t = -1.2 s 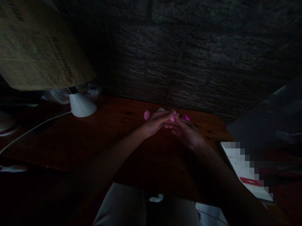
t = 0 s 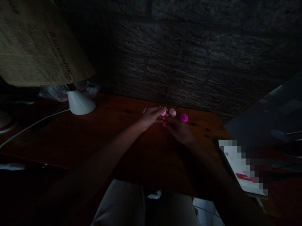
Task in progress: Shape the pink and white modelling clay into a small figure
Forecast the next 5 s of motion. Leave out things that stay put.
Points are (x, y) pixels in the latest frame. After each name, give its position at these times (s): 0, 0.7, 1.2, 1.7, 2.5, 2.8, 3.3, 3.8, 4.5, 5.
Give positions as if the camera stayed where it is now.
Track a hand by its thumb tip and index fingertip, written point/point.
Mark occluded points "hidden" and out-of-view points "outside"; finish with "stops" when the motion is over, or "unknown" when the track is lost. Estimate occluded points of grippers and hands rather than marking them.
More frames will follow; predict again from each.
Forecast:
larger light pink clay piece (figure body): (164, 113) (162, 130) (168, 120) (171, 120) (171, 120) (171, 118) (172, 118) (172, 117) (171, 117) (173, 115)
smaller light pink clay piece (figure head): hidden (175, 114) (175, 114) (174, 116) (174, 113) (175, 112) (175, 112) (175, 111) (176, 110) (177, 109)
left hand: (167, 107)/(168, 113) (166, 132)/(175, 120) (172, 120)/(173, 118) (173, 121)/(173, 119) (174, 118)/(174, 119) (173, 115)/(174, 117) (173, 115)/(174, 116) (174, 115)/(175, 114) (174, 114)/(173, 112) (175, 115)/(174, 109)
right hand: (164, 124)/(162, 122) (178, 114)/(175, 113) (178, 114)/(176, 113) (175, 114)/(174, 113) (175, 114)/(173, 112) (175, 114)/(174, 111) (176, 115)/(174, 109) (176, 117)/(175, 109) (177, 114)/(174, 108) (177, 113)/(175, 108)

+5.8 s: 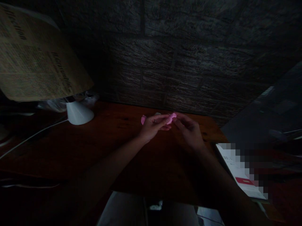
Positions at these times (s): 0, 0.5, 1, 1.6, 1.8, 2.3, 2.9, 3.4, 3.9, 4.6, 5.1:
smaller light pink clay piece (figure head): (174, 116) (171, 111) (168, 112) (167, 112) (168, 114) (170, 115) stops
right hand: (173, 119)/(171, 114) (169, 121)/(170, 111) (167, 123)/(167, 116) (170, 122)/(169, 116) (173, 119)/(172, 116) (172, 119)/(172, 116) (173, 118)/(172, 117) (173, 119)/(171, 116) (174, 118)/(171, 116) (173, 118)/(171, 117) (170, 120)/(170, 116)

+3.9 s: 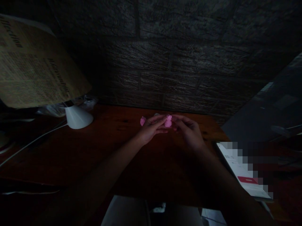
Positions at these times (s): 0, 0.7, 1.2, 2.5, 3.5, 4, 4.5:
right hand: (172, 118)/(170, 117) (172, 119)/(170, 117) (169, 121)/(169, 116) (166, 123)/(167, 118) stops

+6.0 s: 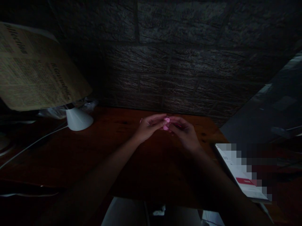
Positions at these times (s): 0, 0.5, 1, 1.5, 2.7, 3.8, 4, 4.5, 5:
larger light pink clay piece (figure body): (166, 127) (167, 126) (167, 126) (167, 127) (166, 124) (166, 121) stops
smaller light pink clay piece (figure head): (168, 120) (168, 119) (168, 120) (168, 121) (166, 117) (168, 115) stops
left hand: (168, 123)/(168, 115) (168, 124)/(169, 117) (169, 124)/(169, 118) (169, 124)/(169, 118) (169, 124)/(169, 116) (167, 121)/(167, 120) (167, 122)/(167, 120) (165, 117)/(164, 120) (165, 117)/(165, 122)

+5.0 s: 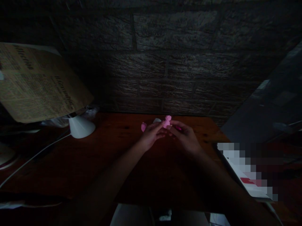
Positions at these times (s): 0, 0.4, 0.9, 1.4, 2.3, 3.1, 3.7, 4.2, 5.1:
left hand: (166, 122)/(167, 126) (168, 125)/(169, 122) (167, 124)/(167, 124) (167, 125)/(167, 123) (169, 129)/(169, 123) (169, 126)/(169, 122) (169, 128)/(168, 122) (169, 127)/(170, 124) (167, 126)/(167, 123)

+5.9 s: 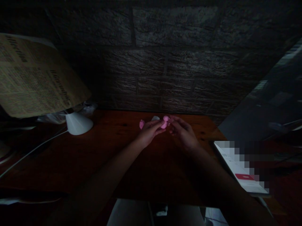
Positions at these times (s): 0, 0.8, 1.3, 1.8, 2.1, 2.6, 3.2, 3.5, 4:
larger light pink clay piece (figure body): (164, 125) (164, 123) (166, 124) (163, 121) (165, 122) stops
right hand: (169, 119)/(167, 117) (163, 126)/(163, 120) (166, 122)/(165, 124) (165, 123)/(164, 125) (165, 123)/(162, 122) (163, 124)/(163, 121) (164, 123)/(163, 122) (165, 123)/(164, 122) (167, 122)/(165, 121)

